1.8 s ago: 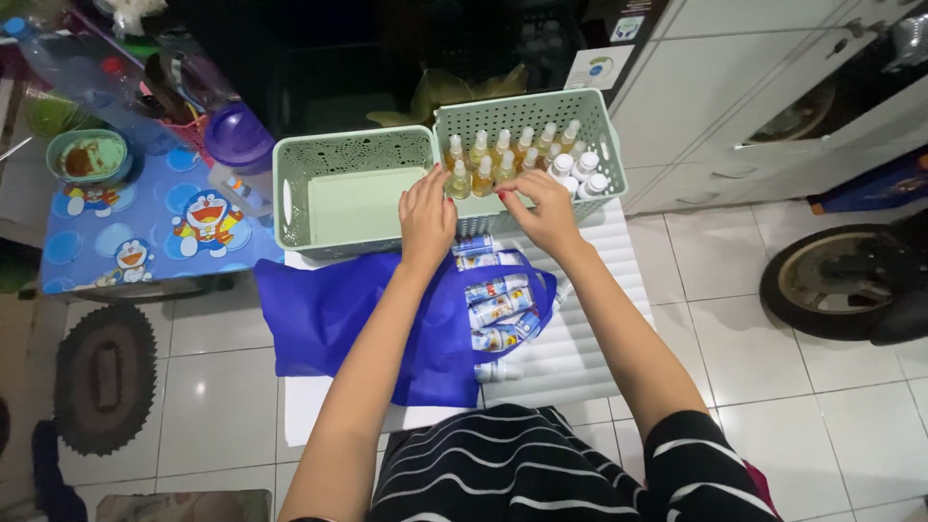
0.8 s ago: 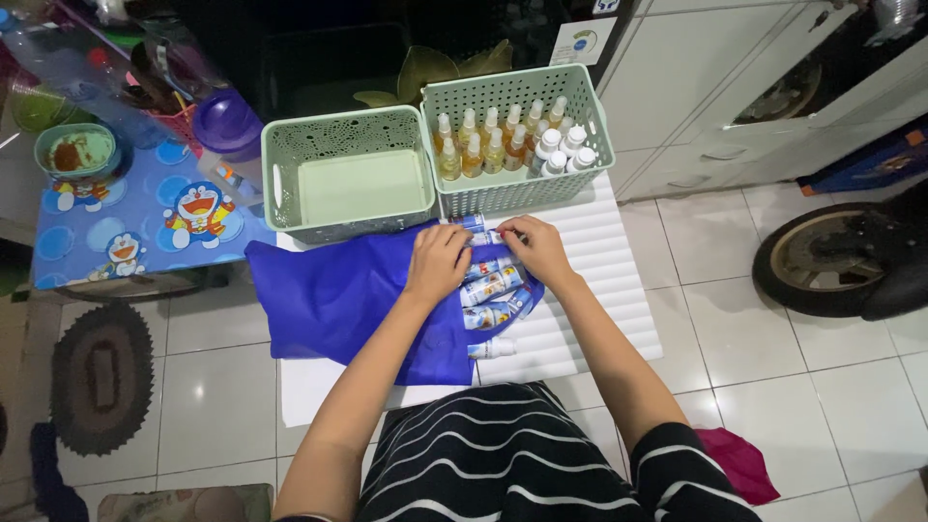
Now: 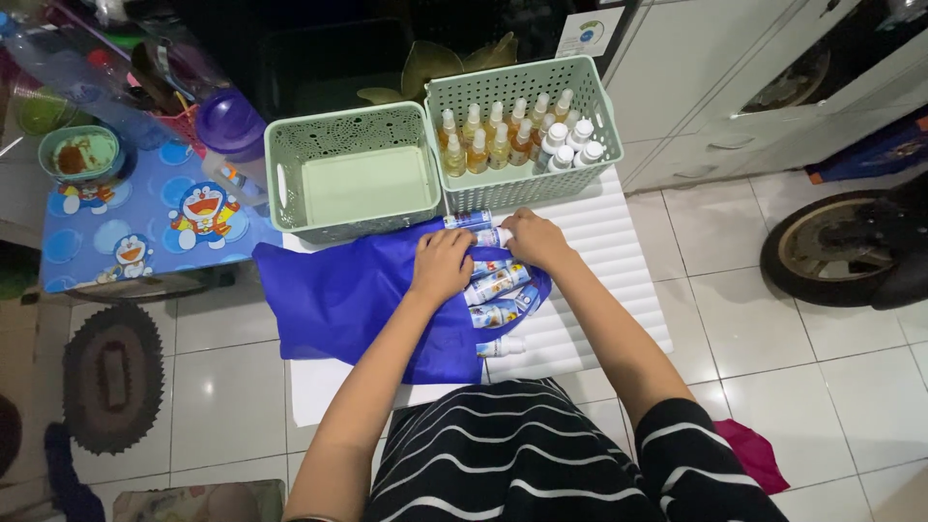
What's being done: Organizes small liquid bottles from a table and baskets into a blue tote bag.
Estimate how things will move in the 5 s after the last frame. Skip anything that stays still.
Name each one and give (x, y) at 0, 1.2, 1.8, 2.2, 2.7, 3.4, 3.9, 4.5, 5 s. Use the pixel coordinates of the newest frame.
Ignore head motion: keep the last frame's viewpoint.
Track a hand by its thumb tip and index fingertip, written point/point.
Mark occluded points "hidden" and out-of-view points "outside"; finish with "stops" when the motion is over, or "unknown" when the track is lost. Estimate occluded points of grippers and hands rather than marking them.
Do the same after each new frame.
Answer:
white-capped bottle with blue label: (489, 238) (502, 226) (515, 215) (537, 197) (556, 153) (539, 102) (526, 112) (524, 118) (524, 125)
left hand: (468, 259)/(472, 241) (471, 256)/(472, 230) (478, 245)/(480, 225) (486, 226)/(490, 205) (482, 201)/(486, 178) (466, 155)/(476, 126) (457, 146)/(474, 117) (462, 149)/(478, 122) (464, 147)/(480, 125)
right hand: (510, 244)/(503, 229) (514, 226)/(512, 206) (533, 206)/(528, 178) (554, 186)/(550, 154) (574, 133)/(573, 105) (548, 86)/(550, 63) (529, 95)/(530, 76) (527, 112)/(528, 89) (525, 120)/(524, 101)

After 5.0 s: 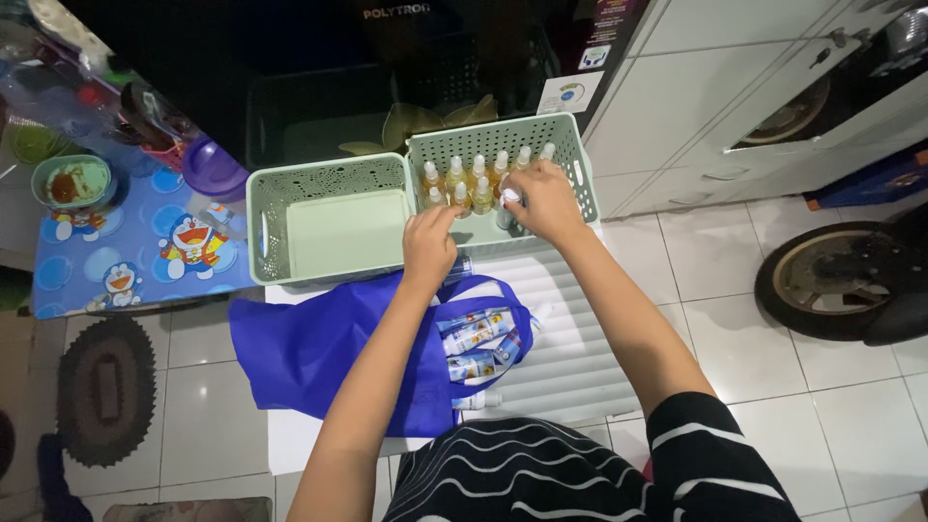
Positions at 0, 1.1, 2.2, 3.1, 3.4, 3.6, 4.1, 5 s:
white-capped bottle with blue label: (460, 267) (460, 267) (460, 267) (439, 285) (445, 289) (450, 291) (465, 294) (479, 286)
left hand: (444, 232)/(460, 213) (443, 235)/(457, 215) (444, 322)/(439, 302) (446, 334)/(429, 309) (446, 333)/(427, 306) (444, 334)/(428, 308) (445, 333)/(430, 304) (471, 314)/(455, 289)
right hand: (507, 206)/(506, 188) (511, 202)/(509, 184) (501, 287)/(495, 276) (446, 316)/(437, 292) (451, 315)/(449, 291) (451, 318)/(455, 294) (470, 325)/(469, 299) (483, 327)/(485, 294)

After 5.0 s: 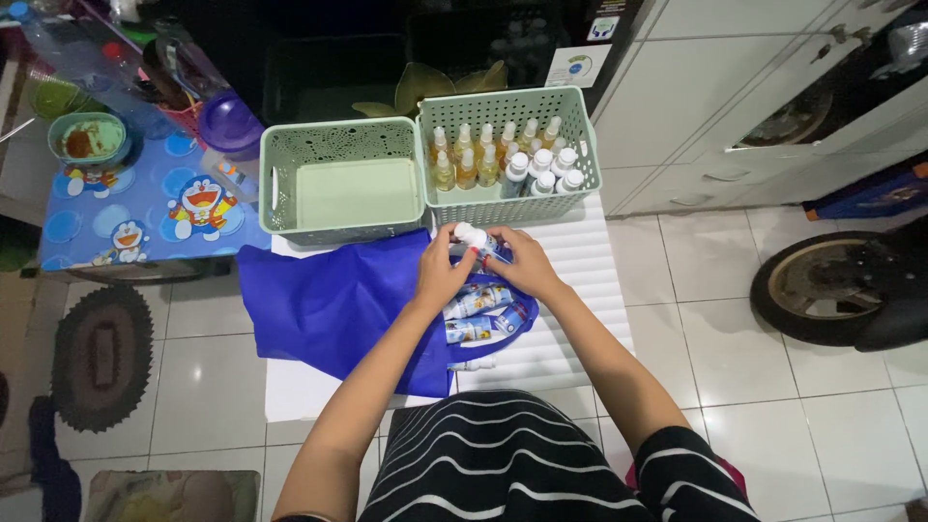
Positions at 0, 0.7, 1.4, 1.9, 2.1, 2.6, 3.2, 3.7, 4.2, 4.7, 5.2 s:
white-capped bottle with blue label: (481, 242) (480, 232) (502, 205) (523, 160) (528, 154) (531, 160) (526, 168) (526, 174) (528, 178) stops
left hand: (474, 249)/(459, 225) (494, 249)/(480, 223) (506, 224)/(497, 190) (471, 184)/(474, 162) (469, 177)/(473, 161) (473, 162)/(474, 157) (476, 164)/(470, 166) (480, 165)/(478, 163) (483, 168)/(481, 165) (484, 173)/(481, 167) (491, 194)/(487, 176)
right hand: (485, 262)/(487, 232) (496, 250)/(491, 216) (510, 196)/(509, 175) (538, 142)/(540, 125) (542, 134)/(543, 116) (543, 136)/(547, 122) (531, 154)/(534, 140) (525, 167)/(531, 152) (523, 177)/(533, 163) stops

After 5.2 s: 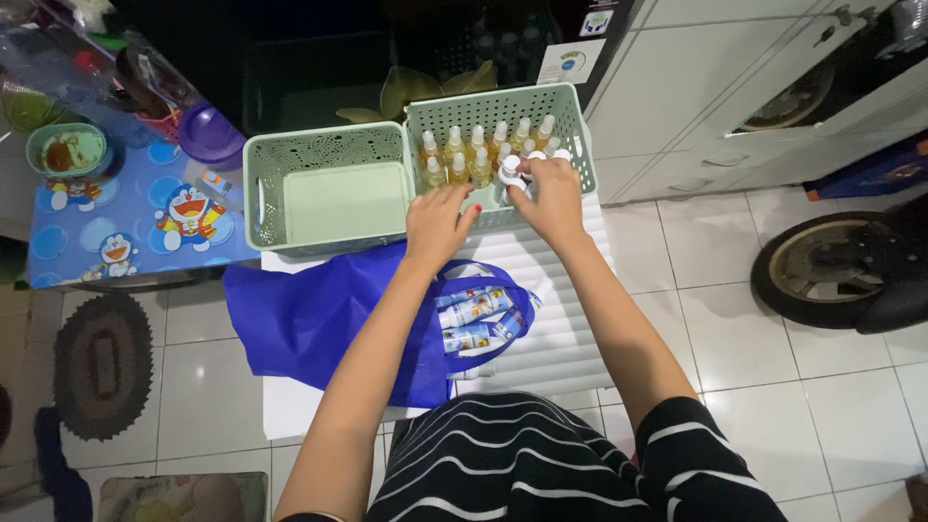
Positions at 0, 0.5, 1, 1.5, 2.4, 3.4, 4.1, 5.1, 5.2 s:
white-capped bottle with blue label: (509, 323) (509, 323) (509, 323) (509, 323) (533, 310) (541, 287) (549, 267) (529, 197) (522, 185)
left hand: (476, 209)/(471, 190) (477, 219)/(471, 201) (493, 263)/(497, 239) (519, 308)/(524, 291) (532, 349)/(525, 312) (536, 332)/(528, 305) (535, 308)/(538, 275) (499, 244)/(511, 201) (491, 233)/(502, 189)
right hand: (512, 190)/(520, 172) (527, 213)/(525, 187) (543, 244)/(531, 220) (556, 282)/(540, 267) (549, 301)/(544, 299) (554, 279)/(555, 263) (560, 260)/(562, 237) (539, 182)/(544, 158) (530, 169)/(536, 145)

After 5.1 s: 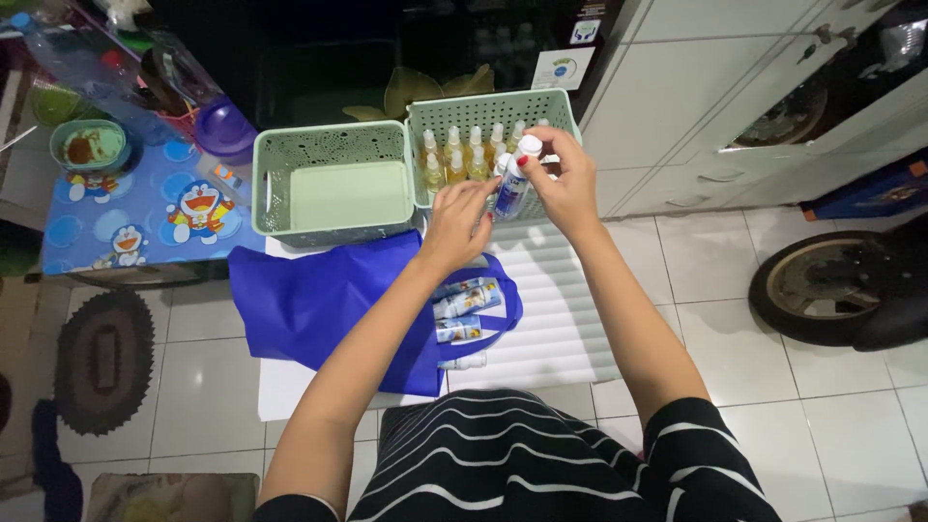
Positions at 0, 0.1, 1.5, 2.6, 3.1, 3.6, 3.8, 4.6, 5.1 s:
white-capped bottle with blue label: (515, 177) (509, 167) (484, 156) (485, 173) stops
left hand: (485, 218)/(497, 177) (479, 208)/(490, 166) (455, 154)/(462, 127) (463, 162)/(468, 136) (466, 168)/(470, 148) (465, 170)/(466, 150) (464, 163)/(468, 140) (463, 161)/(466, 142) (457, 205)/(461, 184)
right hand: (522, 157)/(527, 136) (514, 146)/(520, 124) (477, 118)/(483, 101) (480, 141)/(483, 119) (479, 152)/(481, 132) (479, 144)/(479, 114) (490, 131)/(485, 110) (499, 153)/(488, 138) (508, 187)/(494, 170)

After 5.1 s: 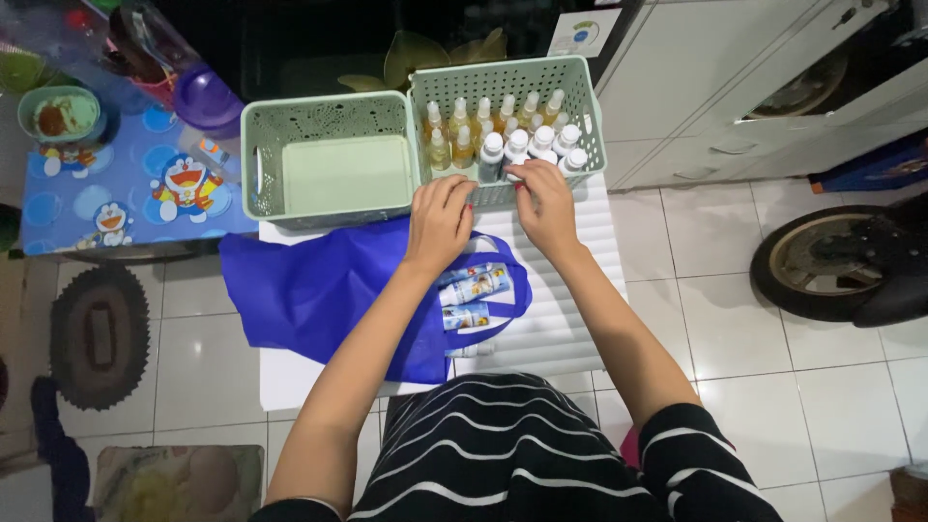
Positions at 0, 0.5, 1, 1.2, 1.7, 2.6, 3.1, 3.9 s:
white-capped bottle with blue label: (464, 274) (464, 274) (464, 274) (464, 274) (478, 272) (484, 269) (486, 261) (499, 232)
left hand: (468, 208)/(472, 186) (463, 262)/(468, 245) (469, 295)/(474, 276) (467, 297)/(471, 277) (469, 302)/(468, 297) (469, 309)/(468, 284) (471, 297)/(470, 275) (483, 272)/(484, 245)
right hand: (524, 189)/(510, 170) (522, 241)/(511, 228) (507, 282)/(495, 271) (506, 287)/(491, 276) (503, 288)/(493, 276) (509, 286)/(507, 269) (499, 272)/(497, 256) (516, 232)/(508, 212)

